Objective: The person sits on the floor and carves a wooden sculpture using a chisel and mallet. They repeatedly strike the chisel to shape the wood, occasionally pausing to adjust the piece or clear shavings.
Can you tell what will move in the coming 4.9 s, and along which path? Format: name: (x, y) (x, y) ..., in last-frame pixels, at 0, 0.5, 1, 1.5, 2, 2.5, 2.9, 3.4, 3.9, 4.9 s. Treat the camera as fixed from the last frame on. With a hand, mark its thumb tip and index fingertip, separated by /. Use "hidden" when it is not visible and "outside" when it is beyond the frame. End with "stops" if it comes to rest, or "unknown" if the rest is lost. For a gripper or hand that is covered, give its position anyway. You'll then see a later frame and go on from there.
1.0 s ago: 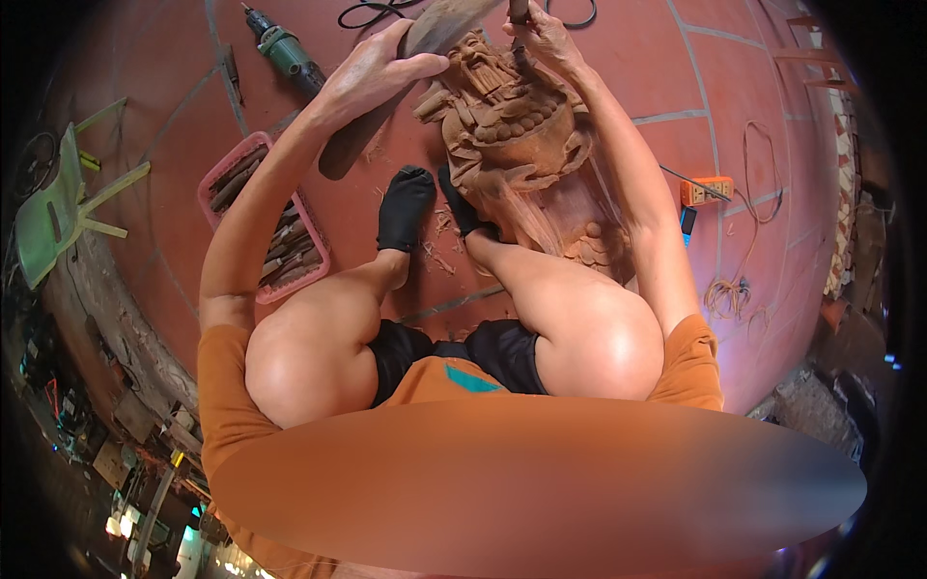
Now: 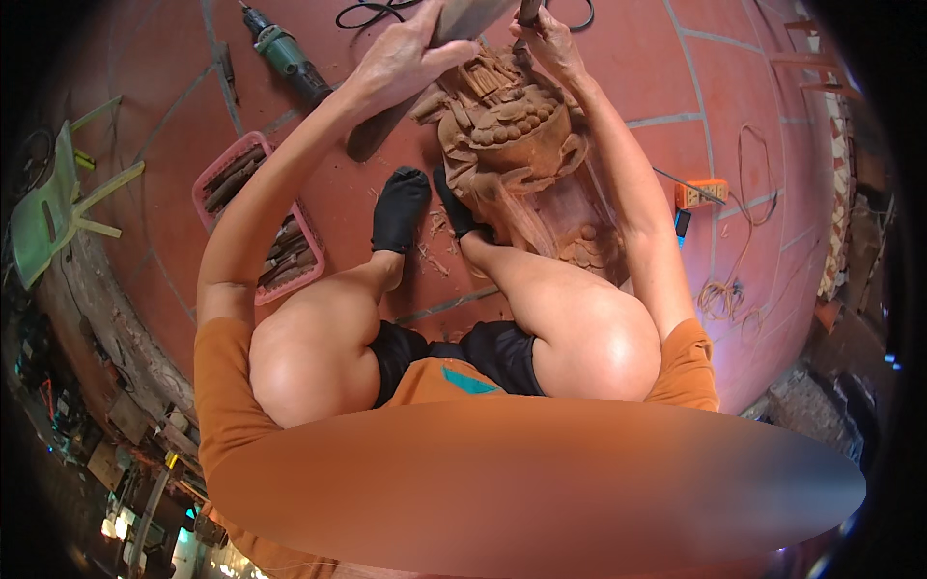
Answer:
long wooden mallet: (432, 51) (440, 56) (419, 60) (416, 57) (401, 68) (417, 75) (419, 69) (398, 80) (392, 120) (387, 124)
wooden-handled chisel: (526, 23) (527, 26) (518, 25) (511, 28) (515, 25) (515, 30) (510, 31) (521, 25) (578, 36) (549, 42)
left hand: (481, 50)/(459, 17) (479, 45)/(459, 16) (467, 41)/(455, 8) (449, 50)/(432, 14) (444, 58)/(430, 32) (450, 79)/(428, 47) (459, 66)/(431, 35) (433, 71)/(416, 54) (417, 129)/(402, 124) (406, 139)/(390, 134)
right hand: (512, 17)/(519, 13) (509, 22)/(515, 15) (504, 27)/(510, 19) (497, 31)/(504, 21) (501, 30)/(505, 21) (497, 28)/(502, 18) (492, 29)/(498, 18) (510, 27)/(517, 15) (562, 37)/(564, 31) (533, 52)/(536, 39)

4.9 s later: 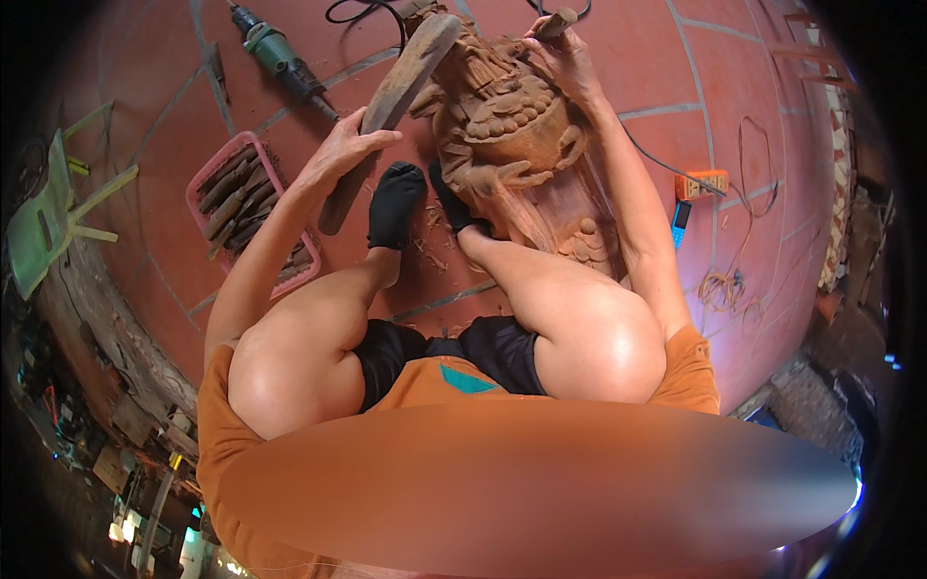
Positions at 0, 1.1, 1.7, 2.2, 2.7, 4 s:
long wooden mallet: (380, 119) (382, 118) (383, 119) (383, 118) (383, 118) (396, 83)
left hand: (400, 134)/(383, 129) (402, 135)/(387, 130) (403, 136)/(388, 127) (402, 136)/(387, 128) (401, 137)/(387, 129) (429, 93)/(413, 65)

